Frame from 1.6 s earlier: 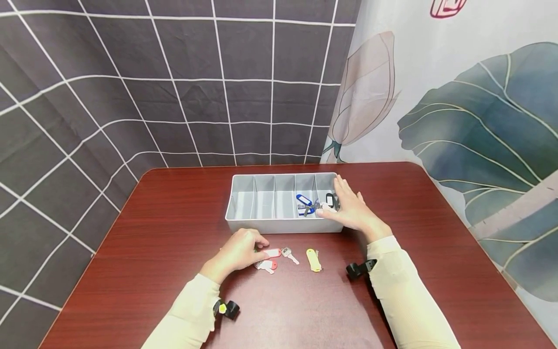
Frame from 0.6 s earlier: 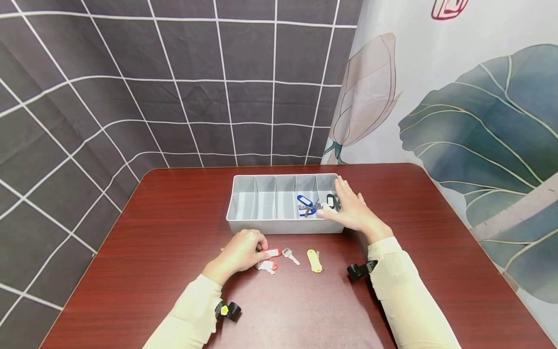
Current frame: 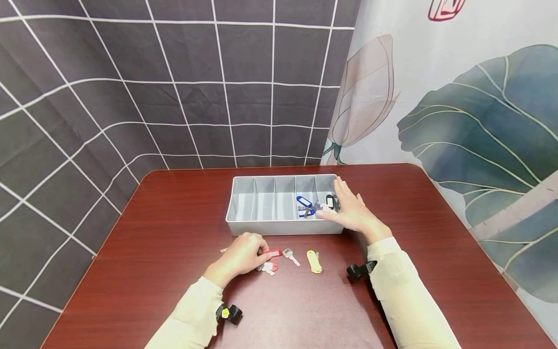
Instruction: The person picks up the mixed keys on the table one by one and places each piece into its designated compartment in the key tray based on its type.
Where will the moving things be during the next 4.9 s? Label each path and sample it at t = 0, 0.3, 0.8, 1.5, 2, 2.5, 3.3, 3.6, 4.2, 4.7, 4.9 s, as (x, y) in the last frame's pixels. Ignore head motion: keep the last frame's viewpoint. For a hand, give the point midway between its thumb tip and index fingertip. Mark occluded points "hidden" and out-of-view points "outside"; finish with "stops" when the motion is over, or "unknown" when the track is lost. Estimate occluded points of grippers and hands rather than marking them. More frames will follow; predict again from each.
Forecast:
key with red tag: (277, 254) (278, 254) (279, 253) (277, 251) (277, 249) (278, 241) (272, 229) (277, 224) (281, 212) (282, 201) (281, 198)
left hand: (272, 258) (274, 257) (277, 254) (277, 250) (277, 246) (277, 239) (272, 227) (276, 219) (278, 206) (278, 195) (277, 192)

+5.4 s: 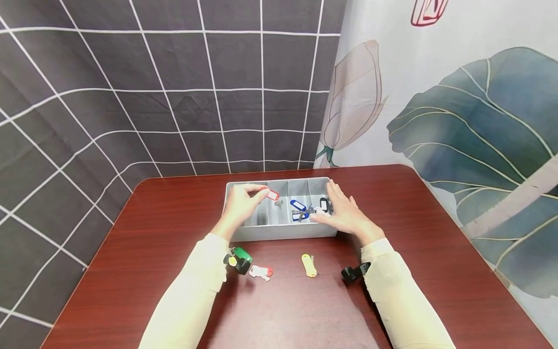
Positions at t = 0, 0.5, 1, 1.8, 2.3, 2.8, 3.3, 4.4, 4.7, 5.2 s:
key with red tag: (274, 197) (275, 198) (276, 202) (277, 222) stops
left hand: (271, 190) (273, 191) (274, 194) (274, 194) (274, 197) (268, 220) (268, 240) (265, 266) (264, 271) (261, 270)

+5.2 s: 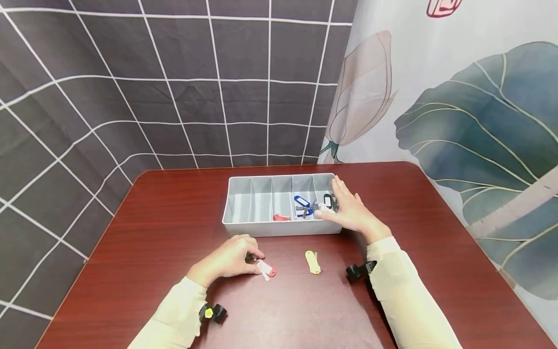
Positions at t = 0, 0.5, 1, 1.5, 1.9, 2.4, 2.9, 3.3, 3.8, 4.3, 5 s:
key with red tag: (267, 269) (268, 269) (268, 269) (269, 268) (270, 266) (272, 262) (271, 253) (270, 246) (269, 233) (275, 211) (277, 198)
left hand: (265, 267) (265, 268) (263, 270) (265, 271) (266, 268) (268, 263) (268, 256) (267, 249) (266, 236) (271, 216) (274, 201)

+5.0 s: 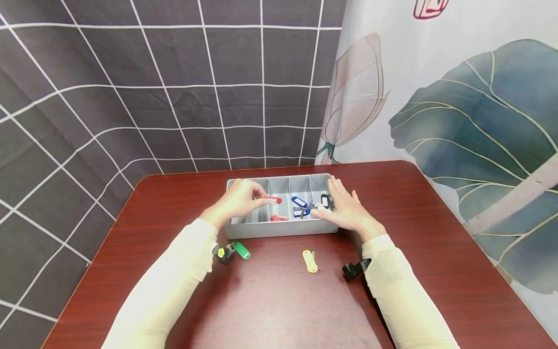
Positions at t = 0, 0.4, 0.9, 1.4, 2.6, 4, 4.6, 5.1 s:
left hand: (270, 202) (270, 195) (272, 191) (274, 190) (279, 195) (266, 192) (251, 226) (247, 252)

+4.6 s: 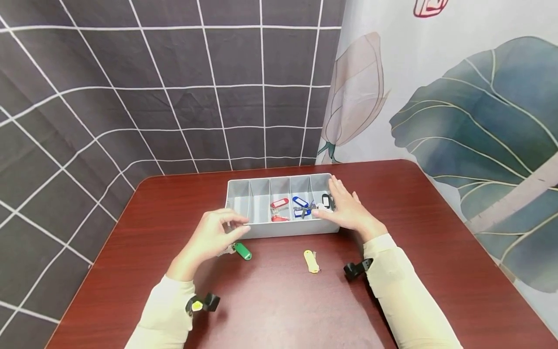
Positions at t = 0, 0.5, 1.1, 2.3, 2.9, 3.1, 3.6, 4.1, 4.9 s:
key with green tag: (242, 250) (242, 250) (241, 249) (243, 251) (251, 257) (254, 260) (255, 259) (256, 258) (256, 250)
left hand: (252, 227) (248, 252) (237, 249) (243, 253) (249, 260) (250, 263) (256, 261) (254, 263) (254, 249)

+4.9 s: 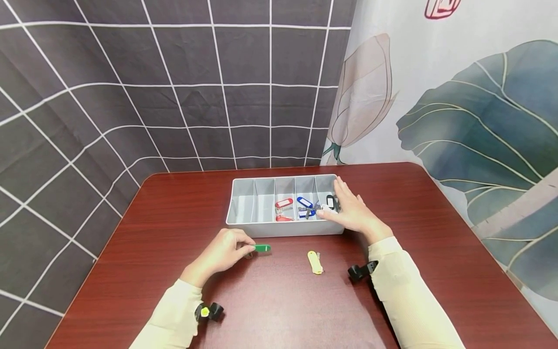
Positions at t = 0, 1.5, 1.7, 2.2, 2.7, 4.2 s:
key with green tag: (261, 249) (255, 233) (254, 228) (257, 216) (259, 206) (265, 191)
left hand: (258, 249) (252, 233) (251, 228) (253, 216) (256, 205) (262, 189)

